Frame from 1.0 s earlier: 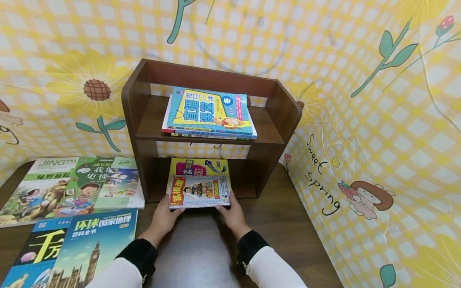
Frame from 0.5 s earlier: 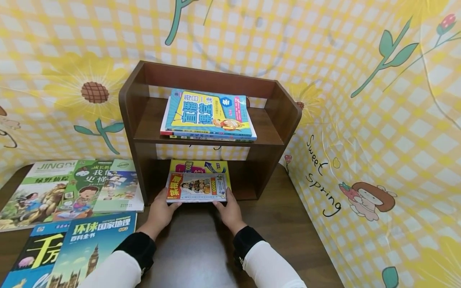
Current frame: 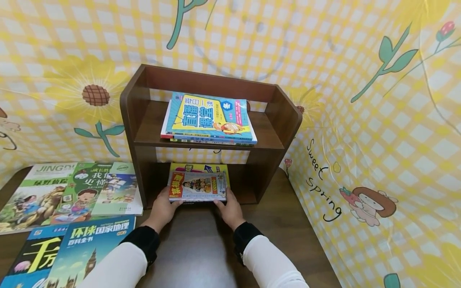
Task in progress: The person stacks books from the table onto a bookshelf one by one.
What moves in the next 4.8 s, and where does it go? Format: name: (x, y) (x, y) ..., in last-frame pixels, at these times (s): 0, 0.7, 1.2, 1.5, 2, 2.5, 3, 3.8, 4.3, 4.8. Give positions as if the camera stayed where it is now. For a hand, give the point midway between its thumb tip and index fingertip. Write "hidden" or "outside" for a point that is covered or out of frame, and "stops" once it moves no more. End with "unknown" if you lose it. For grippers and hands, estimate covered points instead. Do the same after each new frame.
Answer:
left hand: (171, 192) (169, 193) (169, 192) (169, 191) (170, 192) (170, 193) (170, 192) (151, 211) (115, 237) unknown
right hand: (215, 192) (213, 192) (212, 194) (212, 193) (212, 193) (212, 192) (213, 193) (216, 197) (207, 221) (196, 244)

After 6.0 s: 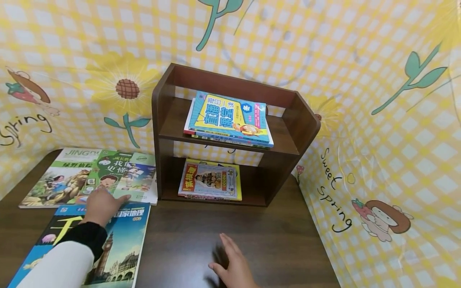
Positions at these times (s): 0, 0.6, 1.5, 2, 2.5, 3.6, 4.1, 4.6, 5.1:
pale green and white illustrated book: (138, 177) (138, 177) (139, 176) hidden hidden (99, 191) (121, 206) (143, 222) (167, 238)
left hand: (116, 202) (123, 195) (118, 190) unknown
right hand: (208, 246) (210, 249) (217, 255) (220, 255) (222, 256) (214, 256) (204, 247) (203, 228) (185, 242)

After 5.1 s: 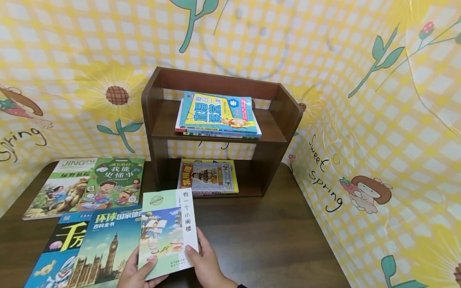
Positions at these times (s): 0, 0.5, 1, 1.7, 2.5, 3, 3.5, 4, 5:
pale green and white illustrated book: (168, 231) (174, 235) (188, 242) (198, 259) (204, 253) (203, 236) (195, 219) (193, 211) (211, 147)
left hand: (148, 245) (157, 247) (150, 244) (159, 241) (165, 242) (161, 231) (153, 221) (149, 215) (171, 152)
right hand: (186, 235) (192, 233) (208, 232) (215, 241) (222, 228) (232, 202) (233, 203) (224, 214) (236, 156)

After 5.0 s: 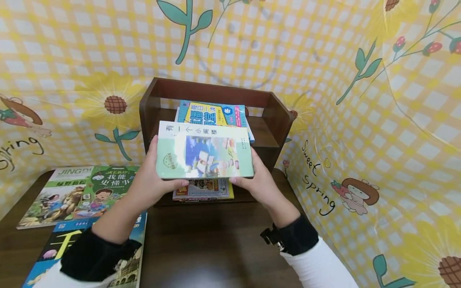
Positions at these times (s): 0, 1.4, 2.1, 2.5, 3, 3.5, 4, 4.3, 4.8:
pale green and white illustrated book: (205, 151) (203, 129) (207, 120) (209, 120) stops
left hand: (167, 156) (172, 134) (178, 126) (181, 125) (181, 125) (182, 126) (181, 125) (177, 123) (175, 124)
right hand: (230, 160) (225, 136) (228, 128) stops

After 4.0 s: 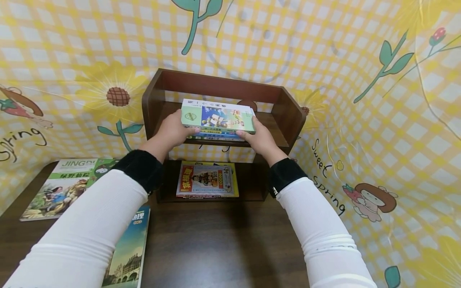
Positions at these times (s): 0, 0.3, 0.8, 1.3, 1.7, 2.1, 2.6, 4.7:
blue geography book with Big Ben cover: (125, 251) (125, 251) (125, 251) (125, 251) (125, 251) (125, 251) (125, 251) (146, 247)
left hand: (186, 121) (182, 119) (180, 120) (178, 120) (140, 159) (92, 209) (91, 258) (122, 230)

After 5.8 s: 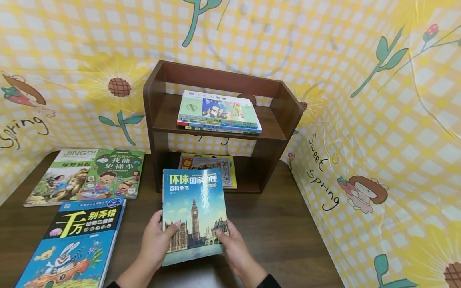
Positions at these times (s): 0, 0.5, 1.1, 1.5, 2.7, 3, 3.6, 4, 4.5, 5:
blue geography book with Big Ben cover: (194, 214) (197, 218) (207, 239) (210, 238) (209, 234) (208, 231) (201, 207) (197, 204) (198, 203) (201, 200)
left hand: (167, 213) (167, 217) (159, 207) (172, 215) (171, 216) (169, 213) (160, 205) (157, 202) (157, 201) (163, 203)
right hand: (214, 221) (216, 218) (227, 227) (228, 226) (227, 218) (228, 211) (234, 193) (229, 201) (224, 209) (224, 204)

